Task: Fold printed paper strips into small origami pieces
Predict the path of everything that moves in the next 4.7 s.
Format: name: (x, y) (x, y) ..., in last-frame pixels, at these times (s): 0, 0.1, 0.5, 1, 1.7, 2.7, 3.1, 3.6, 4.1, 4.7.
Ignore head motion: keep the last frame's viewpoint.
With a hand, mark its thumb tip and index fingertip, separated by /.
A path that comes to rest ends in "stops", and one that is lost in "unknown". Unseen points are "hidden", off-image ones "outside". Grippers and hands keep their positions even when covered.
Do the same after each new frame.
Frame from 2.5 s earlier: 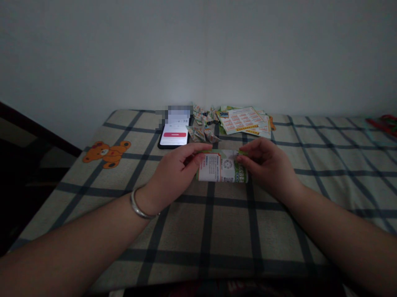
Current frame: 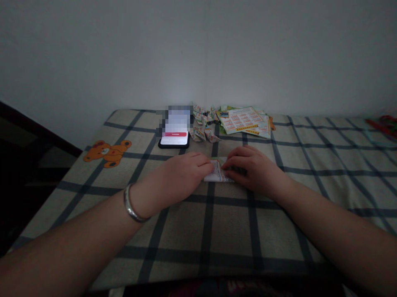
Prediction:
left hand: (206, 174)/(212, 172) (210, 178)/(212, 175) (205, 184)/(216, 178) (206, 187)/(219, 180) (203, 191)/(215, 185) (204, 193)/(216, 185) (201, 187)/(216, 185) (198, 184)/(214, 185) (194, 182)/(207, 188) (195, 182)/(199, 188)
right hand: (226, 172)/(223, 171) (226, 172)/(223, 170) (226, 173)/(223, 170) (226, 175)/(224, 171) (230, 186)/(224, 187) (231, 187)/(229, 189) (237, 187)/(235, 192) (248, 186)/(243, 192) unknown

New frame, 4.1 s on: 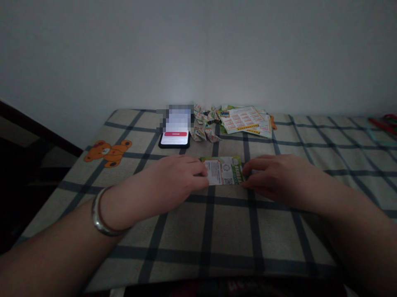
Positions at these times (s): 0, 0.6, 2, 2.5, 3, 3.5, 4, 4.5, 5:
green and white folded printed paper: (223, 171) (223, 171) (223, 165) (227, 171) (231, 170) (232, 169) (235, 171) (240, 178) (237, 178)
left hand: (194, 182)/(207, 188) (196, 182)/(200, 188) (206, 176)/(208, 174) (205, 175)/(210, 172) (212, 182)/(220, 179) (211, 185)/(220, 175) (211, 183)/(220, 173) (213, 189)/(226, 177) (210, 185)/(224, 178)

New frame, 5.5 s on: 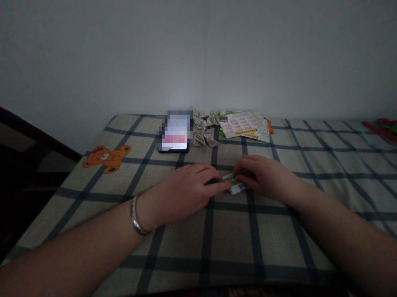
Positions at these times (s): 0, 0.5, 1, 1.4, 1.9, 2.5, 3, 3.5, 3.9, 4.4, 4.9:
green and white folded printed paper: (236, 184) (235, 183) (235, 180) (232, 182) (230, 174) (228, 173) (226, 172) (226, 178) (223, 172) (222, 170) (220, 170)
left hand: (209, 192)/(231, 185) (212, 192)/(228, 182) (216, 198)/(226, 182) (214, 196)/(224, 183) (214, 183)/(219, 171) (214, 176)/(218, 173) (213, 173)/(216, 167) (212, 174)/(217, 175) (212, 176)/(213, 180) (212, 177)/(211, 181) (214, 178)/(210, 184)
right hand: (240, 176)/(237, 177) (238, 174)/(237, 175) (237, 188)/(236, 179) (240, 188)/(231, 181) (238, 176)/(230, 172) (234, 178)/(221, 171) (232, 178)/(219, 167) (229, 184)/(217, 175) (231, 179)/(227, 172) (235, 183)/(230, 180) (230, 180)/(230, 178)

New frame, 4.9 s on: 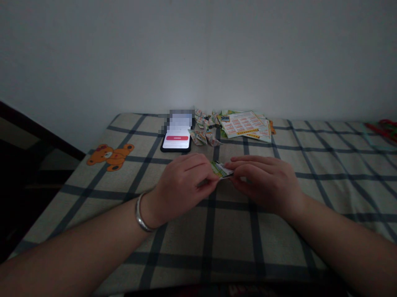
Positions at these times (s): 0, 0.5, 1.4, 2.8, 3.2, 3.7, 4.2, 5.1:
left hand: (216, 177)/(212, 183) (216, 176)/(214, 180) (215, 172)/(214, 172) (215, 174)/(217, 163) (213, 168)/(216, 167) (210, 165)/(217, 161) (208, 162)/(216, 154) (213, 170)/(218, 162)
right hand: (233, 180)/(232, 177) (235, 175)/(226, 168) (233, 180)/(225, 175) (232, 171)/(230, 171) (232, 175)/(229, 168) (231, 171)/(230, 157) (233, 164)/(242, 167) (229, 171)/(229, 161)

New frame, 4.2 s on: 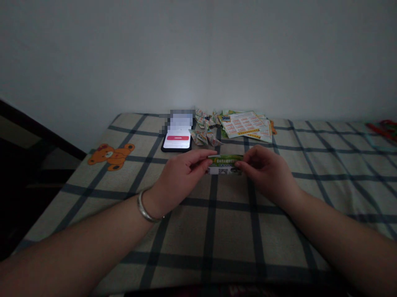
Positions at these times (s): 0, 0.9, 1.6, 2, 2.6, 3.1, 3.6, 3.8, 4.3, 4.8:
green and white folded printed paper: (225, 165) (224, 171) (224, 173) (224, 175) (224, 175) (231, 163) (231, 167) (231, 166) (225, 177) (223, 175)
left hand: (209, 162)/(217, 153) (214, 169)/(220, 161) (213, 166)/(215, 163) (213, 168)/(218, 167) (214, 166)/(214, 163) (215, 169)/(215, 167) (214, 170)/(214, 171) (216, 171)/(214, 171) (215, 170)/(217, 169) (211, 168)/(216, 164)
right hand: (234, 164)/(244, 166) (230, 171)/(231, 161) (230, 170)/(228, 162) (231, 173)/(229, 171) (230, 173)/(229, 172) (238, 159)/(241, 160) (239, 161)/(239, 164) (237, 162)/(237, 165) (230, 172)/(230, 173) (233, 170)/(229, 170)

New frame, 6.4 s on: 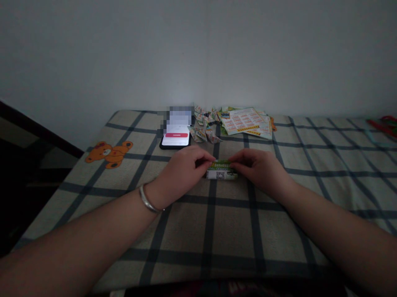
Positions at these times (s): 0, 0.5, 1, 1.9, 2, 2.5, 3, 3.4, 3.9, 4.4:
left hand: (210, 162)/(215, 162) (210, 165)/(214, 165) (211, 167)/(215, 169) (201, 195)/(214, 176) (202, 198)/(214, 180) (200, 198)/(212, 184) (197, 202)/(214, 183) (198, 199)/(214, 184) (200, 200)/(215, 183) (201, 194)/(213, 186)
right hand: (232, 165)/(228, 165) (232, 164)/(229, 166) (232, 166)/(223, 171) (229, 178)/(223, 174) (230, 178)/(224, 174) (230, 183)/(220, 180) (231, 185)/(219, 182) (229, 185)/(220, 184) (230, 184)/(222, 183) (232, 182)/(225, 184)

